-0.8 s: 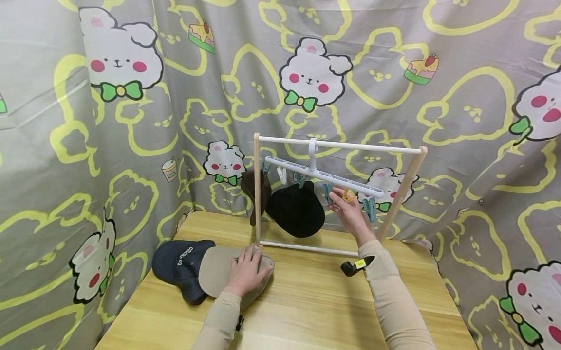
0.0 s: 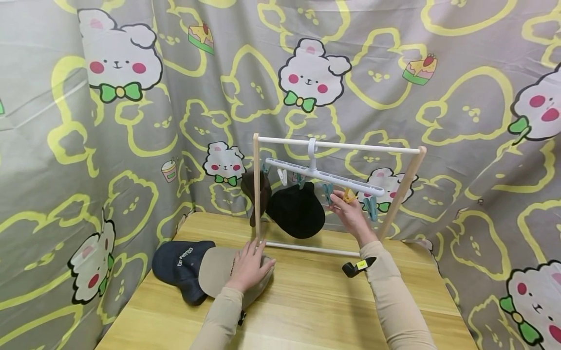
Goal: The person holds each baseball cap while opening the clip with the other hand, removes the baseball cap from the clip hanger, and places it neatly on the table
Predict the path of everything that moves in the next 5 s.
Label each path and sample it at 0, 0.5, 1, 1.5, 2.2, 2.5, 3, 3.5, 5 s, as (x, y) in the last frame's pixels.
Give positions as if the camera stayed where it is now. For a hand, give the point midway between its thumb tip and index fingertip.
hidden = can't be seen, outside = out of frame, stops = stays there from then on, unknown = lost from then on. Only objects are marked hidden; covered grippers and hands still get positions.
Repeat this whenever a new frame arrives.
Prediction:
black baseball cap: (296, 211) (296, 211) (296, 211) (296, 211) (296, 211) (296, 211) (296, 211) (296, 211) (307, 203)
white clip hanger: (319, 177) (321, 177) (323, 178) (326, 178) (333, 178) stops
left hand: (270, 252) (274, 245) (276, 234) (279, 228) (283, 223) (287, 222) (291, 219) (294, 218) (297, 212)
right hand: (333, 196) (337, 196) (341, 196) (344, 197) (352, 197) (355, 197) (357, 197) (354, 197) (326, 196)

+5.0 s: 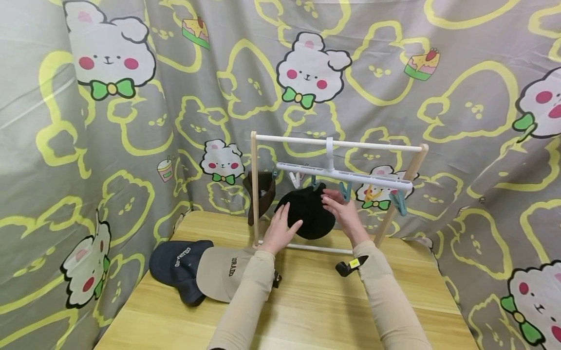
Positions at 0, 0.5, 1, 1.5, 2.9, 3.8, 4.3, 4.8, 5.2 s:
black baseball cap: (308, 212) (307, 212) (307, 212) (309, 214) (311, 220) (311, 224) (311, 225) stops
right hand: (326, 195) (324, 189) (321, 185) (321, 182) (316, 185) stops

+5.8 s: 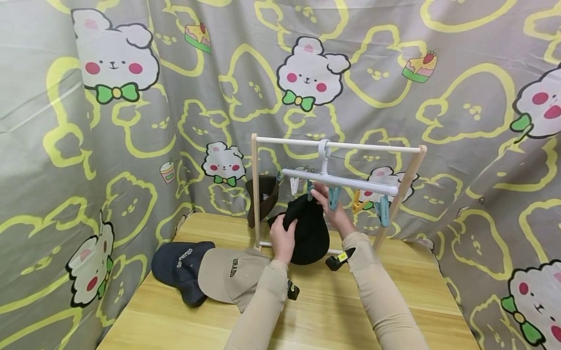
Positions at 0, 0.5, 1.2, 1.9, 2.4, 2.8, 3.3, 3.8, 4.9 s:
black baseball cap: (304, 230) (300, 231) (300, 232) (299, 235) (298, 235) (298, 235) stops
left hand: (294, 218) (291, 218) (291, 220) (289, 223) (289, 223) (288, 222) (287, 223) (285, 222) (281, 222)
right hand: (314, 187) (314, 187) (314, 187) (317, 187) (317, 187) (316, 187) (316, 187) (319, 187) (326, 188)

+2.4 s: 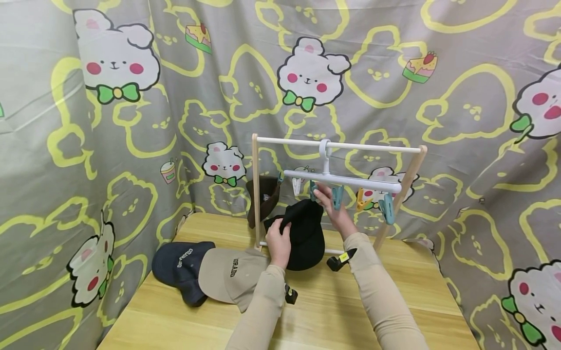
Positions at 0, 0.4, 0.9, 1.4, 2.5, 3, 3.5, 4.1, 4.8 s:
black baseball cap: (299, 235) (298, 235) (297, 236) (296, 235) (294, 234) (293, 235) (292, 236) (291, 242) (289, 247)
right hand: (317, 187) (317, 187) (317, 187) (319, 187) (326, 188) stops

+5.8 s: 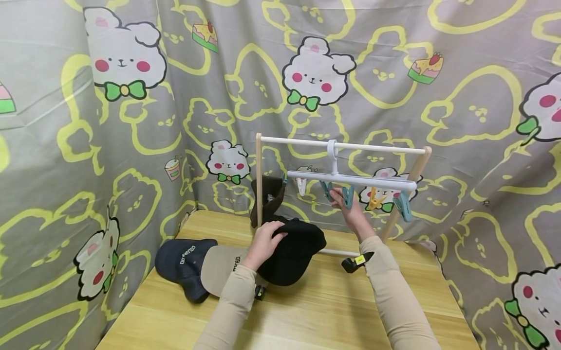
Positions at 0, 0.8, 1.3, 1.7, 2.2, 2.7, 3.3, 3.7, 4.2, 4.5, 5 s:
black baseball cap: (289, 251) (288, 253) (286, 254) (286, 254) (284, 259) (283, 263) (282, 268) (281, 270) (282, 272) stops
left hand: (287, 232) (289, 236) (291, 237) (296, 239) (298, 245) (298, 249) (299, 254) (299, 257) (300, 260) stops

